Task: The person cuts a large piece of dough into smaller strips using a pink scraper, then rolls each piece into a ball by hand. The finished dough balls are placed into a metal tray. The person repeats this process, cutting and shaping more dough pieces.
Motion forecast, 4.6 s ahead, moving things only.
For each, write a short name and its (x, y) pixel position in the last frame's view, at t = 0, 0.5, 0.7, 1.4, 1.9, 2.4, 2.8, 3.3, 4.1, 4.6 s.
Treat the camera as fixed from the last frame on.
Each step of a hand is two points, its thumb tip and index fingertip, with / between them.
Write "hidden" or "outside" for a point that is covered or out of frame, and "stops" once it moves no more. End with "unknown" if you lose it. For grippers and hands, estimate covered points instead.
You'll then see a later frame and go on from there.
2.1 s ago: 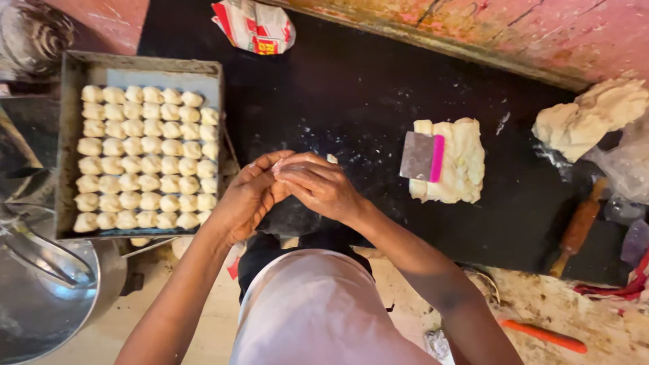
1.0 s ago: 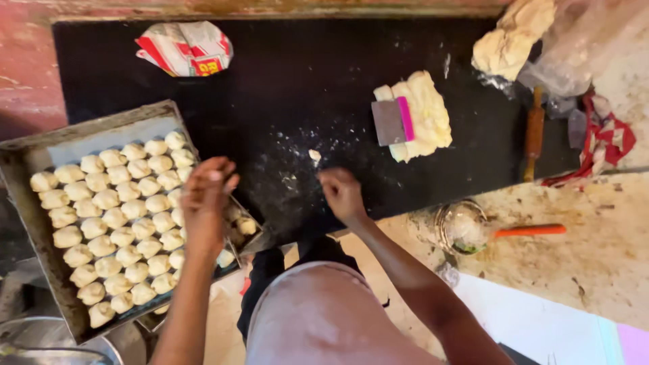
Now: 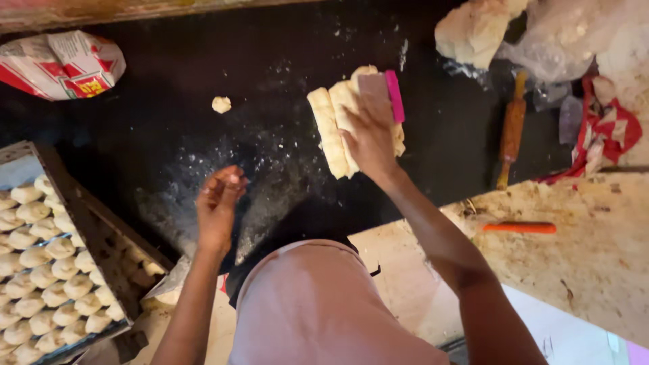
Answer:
pink-handled dough scraper: (381, 97) (372, 106) (372, 106) (372, 106) (376, 99) (153, 190) (182, 174) (234, 136) (349, 121) (342, 131)
long dough strip: (330, 133) (314, 190) (291, 206) (249, 167) (243, 174) (249, 164) (256, 167) stops
small dough ball: hidden hidden hidden hidden hidden hidden (182, 219) (162, 204) (204, 194) (190, 221)
left hand: (234, 176)/(236, 168) (313, 193)/(317, 190) (285, 208)/(281, 193) (206, 196)/(200, 185) (194, 213)/(184, 197) (190, 210)/(181, 202) (192, 214)/(187, 202) (177, 204)/(170, 189) (209, 203)/(200, 180) (205, 221)/(206, 202)
right hand: (340, 131)/(345, 108) (331, 199)/(317, 168) (310, 189)/(293, 183) (241, 211)/(214, 190) (374, 83)/(380, 82) (178, 194)/(179, 163) (197, 179)/(196, 151) (241, 151)/(244, 126) (352, 113)/(375, 90) (219, 230)/(206, 223)

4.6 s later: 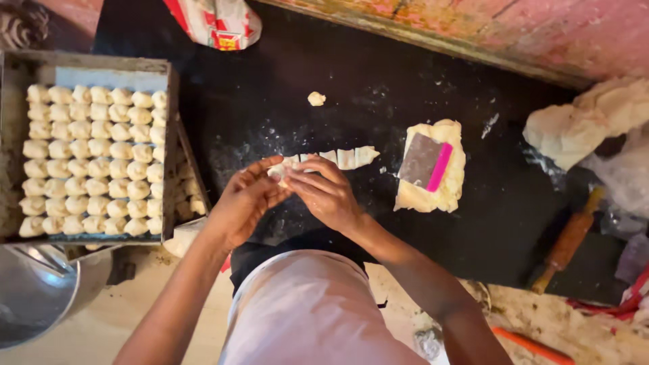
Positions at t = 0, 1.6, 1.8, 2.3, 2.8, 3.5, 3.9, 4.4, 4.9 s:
small dough ball: (279, 172) hidden hidden (44, 74) stops
small dough ball: hidden hidden hidden (258, 150) (286, 168) (261, 155) (256, 158) (196, 168) (67, 69)
left hand: (278, 180)/(284, 165) (61, 79)/(51, 58) (62, 80)/(38, 59) (251, 159)/(256, 152) (276, 177)/(279, 158) (256, 167)/(255, 154) (243, 171)/(246, 145) (169, 185)/(179, 162) outside
right hand: (289, 192)/(285, 181) (265, 168)/(266, 161) (292, 174)/(298, 163) (296, 149)/(299, 135) (290, 169)/(288, 159) (297, 195)/(296, 182) (253, 187)/(243, 174) (154, 164)/(150, 139) (27, 53)/(4, 21)

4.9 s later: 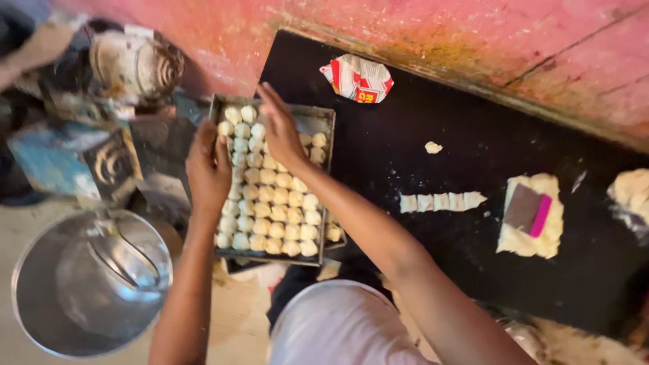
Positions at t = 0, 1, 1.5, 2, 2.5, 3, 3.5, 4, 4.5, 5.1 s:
small dough scrap: (433, 148) (432, 157) (398, 214) (388, 193) stops
small dough ball: hidden (364, 189) (386, 202) (408, 217) (383, 209) (370, 210) (271, 121) (262, 114) stops
small dough ball: hidden hidden hidden hidden hidden hidden hidden hidden (405, 201) (415, 214)
left hand: (223, 135)/(209, 117) (385, 193)/(383, 181) (403, 205)/(405, 194) (433, 222)/(440, 206) (407, 222)/(406, 209) (379, 219)/(390, 200) (247, 196)/(197, 173) (318, 197)/(318, 187) (413, 203)/(413, 191) (424, 214)/(427, 205)
right hand: (263, 107)/(258, 84) (441, 162)/(443, 146) (427, 215)/(424, 203) (452, 223)/(460, 201) (436, 237)/(437, 209) (398, 214)/(403, 192) (286, 134)/(277, 119) (393, 208)/(394, 193) (426, 216)/(428, 198) (446, 223)/(441, 211)

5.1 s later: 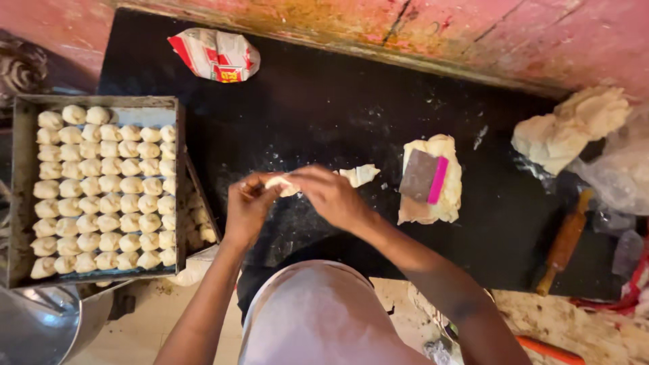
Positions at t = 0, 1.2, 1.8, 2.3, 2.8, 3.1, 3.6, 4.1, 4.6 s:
small dough ball: (283, 186) (235, 180) (110, 186) (105, 99) stops
small dough ball: hidden hidden hidden hidden (265, 183) (241, 169) (286, 182) (275, 186) (242, 187)
left hand: (281, 186)/(285, 175) (215, 190)/(226, 174) (11, 204)/(26, 166) (105, 200)/(95, 177) (256, 184)/(261, 166) (242, 176)/(238, 165) (283, 190)/(279, 164) (277, 200)/(284, 185) (243, 194)/(245, 189)
right hand: (298, 191)/(287, 180) (234, 209)/(222, 198) (89, 199)/(59, 183) (211, 179)/(208, 167) (275, 183)/(278, 161) (269, 183)/(270, 170) (292, 174)/(296, 147) (289, 182)/(283, 164) (258, 188)/(252, 165)

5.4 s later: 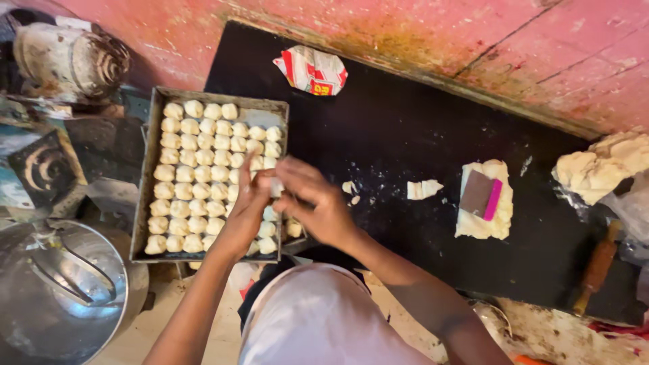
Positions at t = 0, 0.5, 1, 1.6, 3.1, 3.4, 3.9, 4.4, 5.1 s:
small dough ball: (276, 187) (257, 117) stops
small dough ball: hidden hidden hidden (389, 196) (315, 207) (275, 139) (270, 131) (265, 123) (265, 123)
small dough ball: hidden hidden hidden hidden hidden hidden hidden (369, 201) (370, 216)
left hand: (270, 182)/(264, 152) (263, 138)/(264, 124) (362, 166)/(365, 150) (408, 210)/(405, 184) (317, 209)/(327, 193) (229, 195)/(237, 182) (283, 131)/(285, 110) (374, 209)/(376, 196) (372, 217)/(374, 210)
right hand: (280, 206)/(280, 174) (322, 155)/(311, 149) (368, 197)/(366, 187) (417, 204)/(419, 186) (334, 215)/(330, 201) (290, 153)/(288, 140) (353, 192)/(350, 186) (383, 208)/(381, 195) (386, 234)/(383, 228)

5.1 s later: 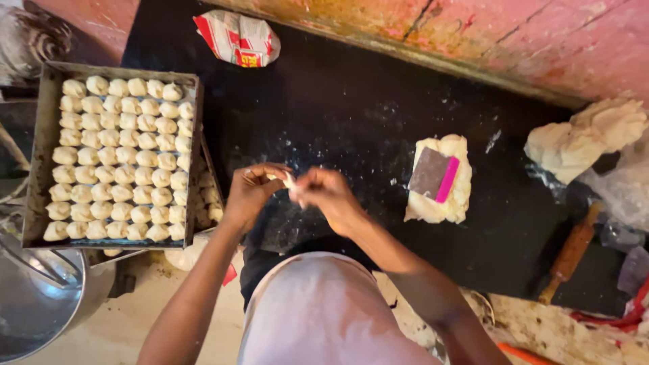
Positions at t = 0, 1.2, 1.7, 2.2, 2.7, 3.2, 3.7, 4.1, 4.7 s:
red and white plastic packet: (238, 39) (238, 39) (238, 39) (245, 54) (231, 53) (217, 44) (219, 49) (195, 47) (129, 19)
small dough ball: (288, 181) (178, 161) (178, 89) stops
left hand: (286, 182)/(288, 175) (159, 158)/(162, 126) (120, 64)/(125, 51) (210, 28)/(202, 24) (198, 20)/(199, 23) outside/(190, 14) outside (156, 4)/(157, 9) (27, 175)/(17, 157)
right hand: (298, 200)/(298, 194) (174, 169)/(161, 148) (198, 100)/(197, 91) (279, 39)/(277, 34) (291, 53)/(276, 50) (288, 63)/(279, 72) (288, 53)/(282, 67) (282, 59)/(286, 83) (50, 183)/(29, 137)

